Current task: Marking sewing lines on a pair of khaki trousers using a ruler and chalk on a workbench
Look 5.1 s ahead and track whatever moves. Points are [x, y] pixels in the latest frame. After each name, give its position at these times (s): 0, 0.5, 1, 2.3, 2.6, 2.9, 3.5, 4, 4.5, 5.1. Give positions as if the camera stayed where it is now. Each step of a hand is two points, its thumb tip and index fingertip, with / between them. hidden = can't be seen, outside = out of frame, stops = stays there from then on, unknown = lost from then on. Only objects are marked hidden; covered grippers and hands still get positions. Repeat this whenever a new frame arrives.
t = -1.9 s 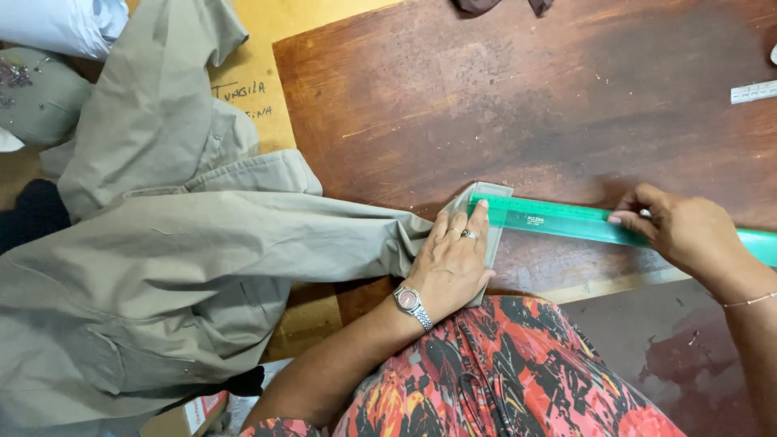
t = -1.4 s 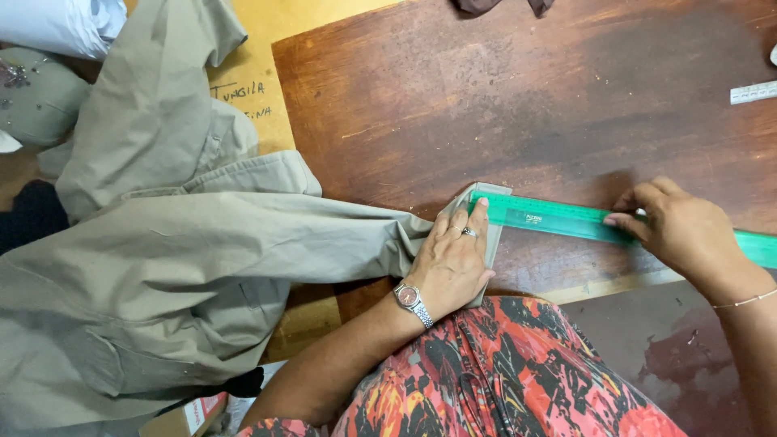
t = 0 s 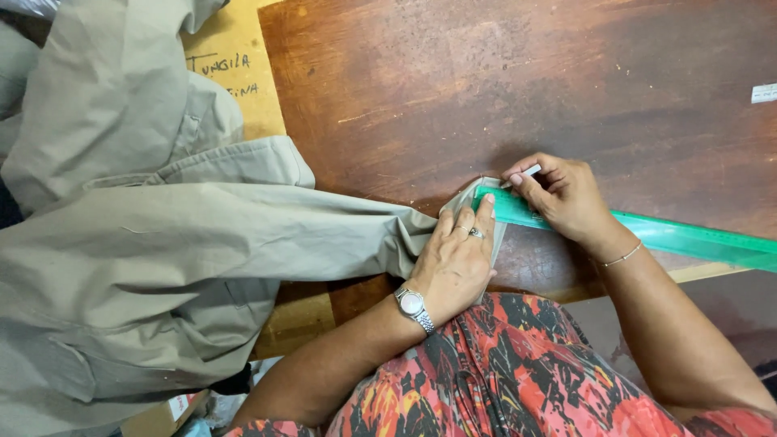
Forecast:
green plastic ruler: [634, 231] [635, 230] [618, 227] [576, 235] [584, 227] [555, 234] [545, 234] [546, 232] [534, 231] [536, 244]
white chalk pencil: [523, 175] [522, 175] [628, 183] [600, 197] [604, 188] [570, 197] [566, 201] [568, 198] [569, 199] [507, 147]
left hand: [491, 271]/[491, 213] [491, 271]/[491, 214] [473, 272]/[484, 239] [536, 258]/[491, 190] [495, 226]/[477, 191] [494, 233]/[472, 204] [492, 209]/[483, 173] stops
right hand: [512, 177]/[509, 174] [512, 178]/[510, 174] [592, 245]/[602, 197] [567, 234]/[571, 209] [567, 225]/[573, 201] [538, 233]/[543, 207] [533, 237]/[541, 212] [536, 235]/[542, 211] [536, 240]/[544, 213] [503, 150]/[502, 142]

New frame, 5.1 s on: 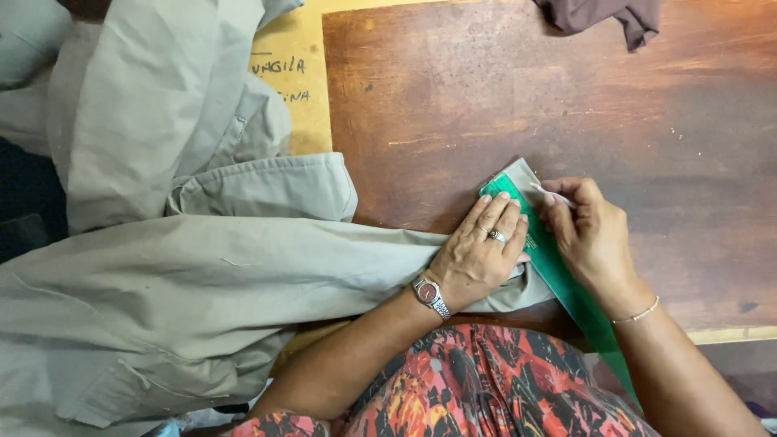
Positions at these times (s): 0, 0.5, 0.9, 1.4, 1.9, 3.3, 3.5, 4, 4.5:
green plastic ruler: [575, 300] [571, 301] [572, 303] [571, 303] [573, 306] [652, 309] [646, 302] [650, 310] [644, 304]
white chalk pencil: [554, 197] [541, 196] [530, 192] hidden hidden [693, 293] [678, 286] [672, 290] [662, 282]
khaki trousers: [197, 257] [197, 257] [197, 257] [197, 257] [197, 257] [205, 264] [208, 278] [213, 270] [213, 270]
left hand: [530, 252]/[526, 219] [532, 248]/[521, 218] [533, 248]/[521, 219] [534, 249]/[521, 220] [534, 249]/[522, 220] [490, 343]/[487, 313] [531, 340]/[519, 304] [525, 312]/[529, 272] [526, 313]/[523, 269]
right hand: [550, 199]/[548, 190] [535, 195]/[531, 184] [530, 198]/[531, 190] [526, 188]/[526, 177] [531, 202]/[532, 190] [667, 339]/[674, 293] [652, 330]/[659, 285] [645, 328]/[655, 283] [639, 321]/[647, 275]

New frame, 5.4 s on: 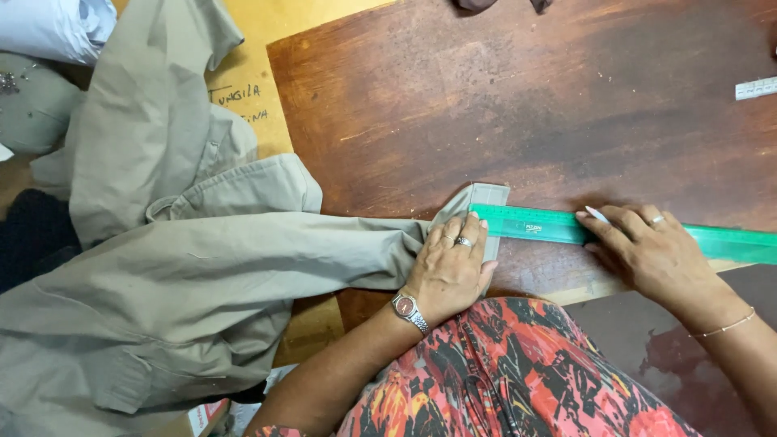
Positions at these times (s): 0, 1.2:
green plastic ruler: [585, 229] [639, 236]
white chalk pencil: [597, 216] [558, 204]
right hand: [591, 246]/[582, 213] [572, 215]/[571, 202]

